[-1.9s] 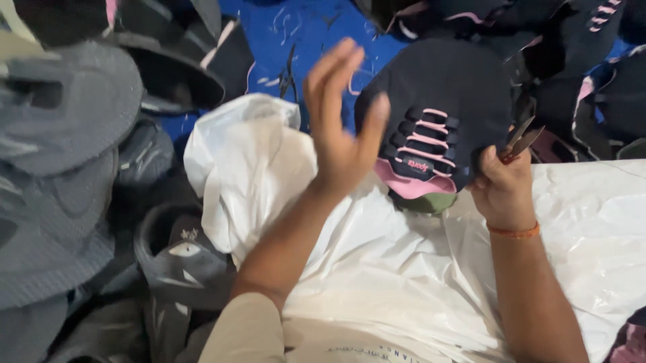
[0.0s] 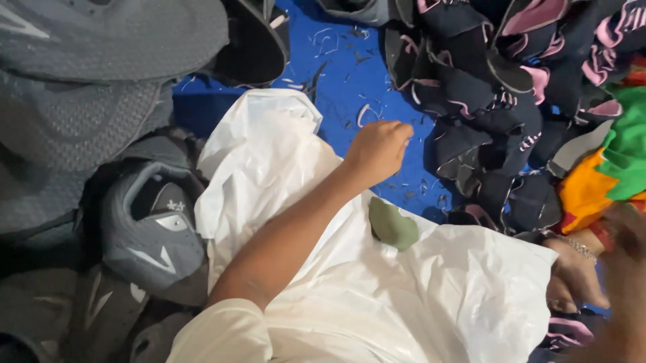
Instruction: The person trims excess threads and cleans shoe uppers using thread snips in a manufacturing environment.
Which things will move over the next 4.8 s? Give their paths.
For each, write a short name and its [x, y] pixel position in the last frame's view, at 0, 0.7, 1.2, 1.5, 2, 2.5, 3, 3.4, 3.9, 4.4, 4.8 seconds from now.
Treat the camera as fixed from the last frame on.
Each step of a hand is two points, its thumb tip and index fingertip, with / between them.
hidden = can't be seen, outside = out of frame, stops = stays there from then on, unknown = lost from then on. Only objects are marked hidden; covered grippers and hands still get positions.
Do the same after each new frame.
navy shoe upper with pink laces: [472, 99] [450, 94] [495, 146] [508, 158] [504, 210] [556, 263] [544, 256] [543, 245] [536, 236] [537, 219] [518, 215]
red-handled thread snips: hidden [467, 109] [554, 226] [534, 235] [508, 246] [541, 284] [525, 272] [535, 259] [524, 254] [535, 244] [530, 237]
olive green fabric scrap: [393, 225] [393, 225] [393, 225] [393, 225] [393, 225] [368, 237] [357, 202] [348, 169] stops
white plastic sheet: [368, 267] [368, 267] [368, 267] [368, 267] [368, 267] [368, 267] [353, 321] [372, 360] [372, 343] [349, 314] [353, 317]
left hand: [407, 140]/[408, 138] [408, 136]/[416, 102] [438, 169]/[435, 134] [447, 156]/[441, 135] [382, 207]/[368, 196] [349, 203]/[350, 199] [359, 156]/[359, 149] [364, 232]/[374, 201] [374, 185]/[374, 178] [351, 210]/[352, 201] [349, 209]/[351, 201]
right hand: [573, 194]/[585, 176] [471, 129]/[483, 124] [501, 197]/[530, 196] [491, 200]/[475, 196] [497, 219]/[495, 217] [529, 260]/[550, 247] [513, 250]/[529, 244] [515, 239]/[523, 235] [502, 233]/[514, 228] [509, 219]/[530, 209] [501, 215]/[519, 204]

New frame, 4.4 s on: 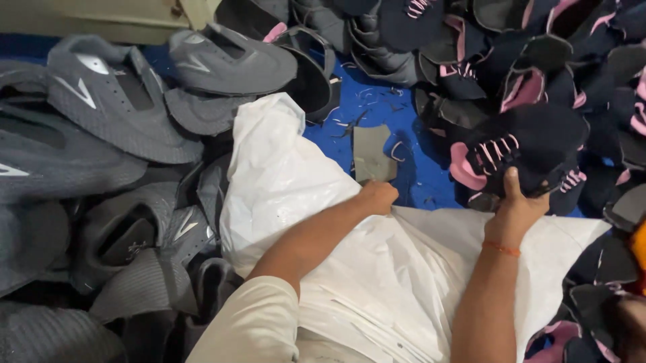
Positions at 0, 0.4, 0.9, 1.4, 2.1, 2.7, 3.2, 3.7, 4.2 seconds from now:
navy shoe upper with pink laces: [520, 149] [505, 150] [486, 153] [457, 167] [450, 166] [491, 158] [461, 146] [468, 149] [475, 155]
red-handled thread snips: [541, 192] [534, 185] [521, 198] [518, 197] [510, 197] [528, 204] [506, 197] [445, 184] [447, 182]
white plastic sheet: [373, 257] [377, 256] [391, 267] stops
left hand: [386, 209]/[387, 202] [384, 208]/[386, 203] [410, 146]/[408, 153] [427, 168]/[429, 162] [422, 161]/[429, 154] [430, 171]/[427, 168] [422, 165]/[414, 168] [418, 169]/[419, 167] [425, 165]/[426, 174]
right hand: [509, 170]/[528, 163] [501, 168]/[518, 160] [494, 184]/[503, 185] [480, 199]/[492, 181] [467, 215]/[483, 171] [484, 197]/[503, 181] [472, 187]/[481, 195] [444, 187]/[459, 182] [434, 187]/[453, 179]

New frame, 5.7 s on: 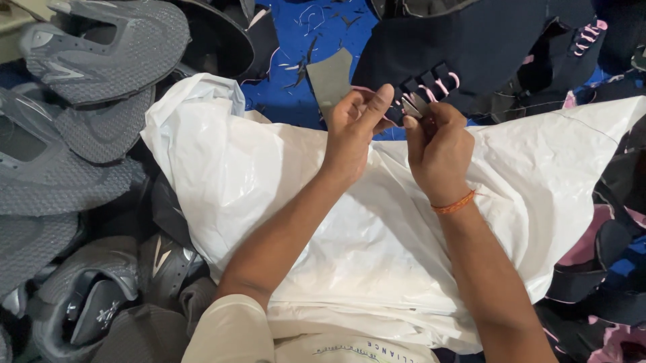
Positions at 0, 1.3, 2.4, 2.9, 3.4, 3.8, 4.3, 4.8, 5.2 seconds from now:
navy shoe upper with pink laces: [446, 58] [421, 64] [413, 93] [419, 99] [411, 108] [416, 107] [417, 103] [394, 124] [392, 105]
red-handled thread snips: [417, 109] [393, 122] [469, 118] [469, 116] [402, 123] [399, 122] [413, 111] [451, 113] [473, 116]
left hand: [383, 92]/[382, 104] [362, 87]/[368, 105] [367, 85]/[351, 94] [393, 114]/[398, 94] [368, 104]/[369, 100] [377, 106]/[375, 104] [384, 101]/[380, 94] [392, 101]/[377, 88] [365, 78]/[361, 72]
right hand: [407, 118]/[435, 108] [386, 133]/[409, 117] [422, 111]/[460, 102] [434, 109]/[468, 96] [392, 135]/[413, 118] [391, 137]/[407, 120] [407, 127]/[422, 116] [425, 114]/[454, 103] [449, 105]/[462, 102]

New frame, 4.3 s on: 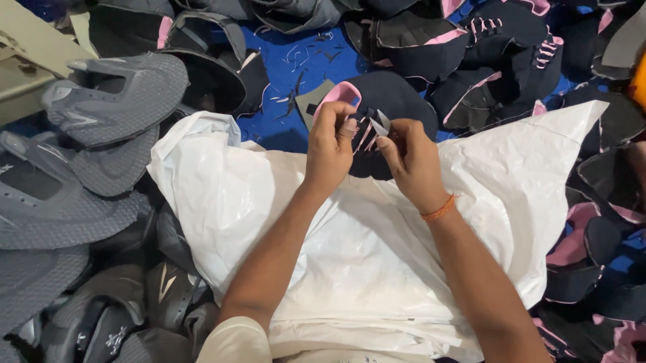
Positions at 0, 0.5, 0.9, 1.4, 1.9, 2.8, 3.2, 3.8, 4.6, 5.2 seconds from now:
navy shoe upper with pink laces: [384, 119] [368, 140] [362, 123] [341, 97] [271, 71] [402, 87] [453, 79] [402, 92] [405, 84] [396, 91]
red-handled thread snips: [383, 126] [417, 123] [436, 123] [431, 105] [430, 115] [457, 115] [496, 114] [459, 114] [446, 127] [442, 136]
left hand: [354, 121]/[349, 116] [361, 120]/[346, 110] [333, 104]/[330, 99] [281, 92]/[279, 84] [232, 92]/[210, 81] [346, 128]/[341, 98] [279, 98]/[276, 89] [345, 133]/[340, 125] [363, 140]/[347, 117] [338, 124]/[332, 111]
right hand: [379, 141]/[392, 130] [394, 127]/[419, 114] [414, 117]/[424, 112] [413, 120]/[406, 117] [423, 115]/[418, 106] [417, 113]/[428, 105] [468, 96]/[475, 105] [430, 108]/[440, 101] [417, 115]/[418, 114] [404, 128]/[406, 118]

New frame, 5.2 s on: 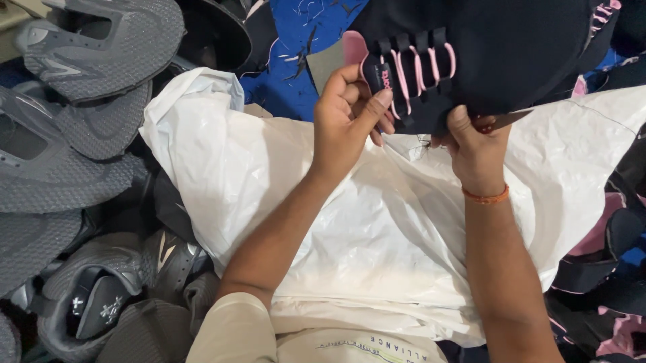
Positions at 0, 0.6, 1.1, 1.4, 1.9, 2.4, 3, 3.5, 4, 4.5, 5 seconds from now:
navy shoe upper with pink laces: [459, 58] [476, 73] [397, 59] [334, 41] [344, 47] [340, 54] [442, 110] [453, 103] [434, 111] [433, 108] [475, 77]
red-handled thread snips: [500, 121] [528, 88] [503, 94] [498, 95] [507, 97] [496, 95] [485, 104] [524, 98] [503, 106] [485, 113] [548, 108]
left hand: [384, 92]/[376, 74] [426, 149]/[414, 67] [377, 95]/[384, 55] [339, 61]/[319, 27] [342, 68]/[337, 40] [341, 69]/[338, 44] [401, 142]/[423, 87] [421, 149]/[418, 105] [397, 112]/[399, 96] [411, 126]/[403, 96] [395, 156]/[413, 148]
right hand: [455, 105]/[459, 93] [496, 80]/[496, 100] [477, 87]/[470, 103] [481, 87]/[465, 85] [493, 84]/[470, 76] [478, 86]/[461, 84] [441, 109]/[447, 95] [513, 90]/[483, 99] [468, 117]/[458, 102] [432, 133]/[443, 110] [513, 104]/[512, 96]

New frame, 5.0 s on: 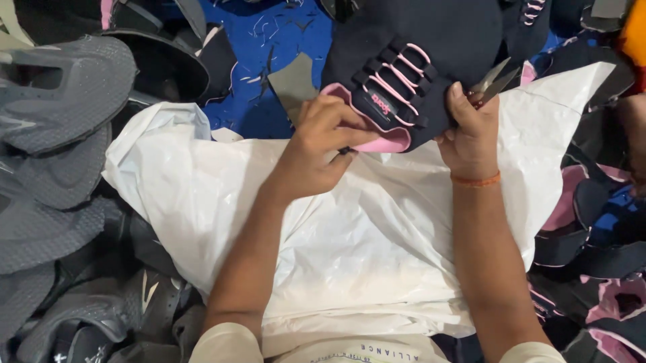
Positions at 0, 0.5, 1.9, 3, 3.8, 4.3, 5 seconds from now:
navy shoe upper with pink laces: [414, 66] [379, 88] [374, 65] [369, 73] [379, 65] [378, 74] [387, 69]
red-handled thread snips: [489, 86] [459, 94] [443, 82] [433, 76] [449, 75] [453, 78] [460, 78]
left hand: [351, 153]/[365, 143] [332, 102]/[328, 81] [346, 106]/[339, 102] [344, 110]/[337, 108] [325, 98]/[324, 93] [337, 109]/[332, 96] [336, 107]/[331, 103]
right hand: [456, 87]/[455, 78] [420, 103]/[426, 79] [405, 85]/[423, 57] [398, 84]/[407, 61] [414, 78]/[419, 54] [422, 80]/[423, 66] [427, 80]/[429, 62]

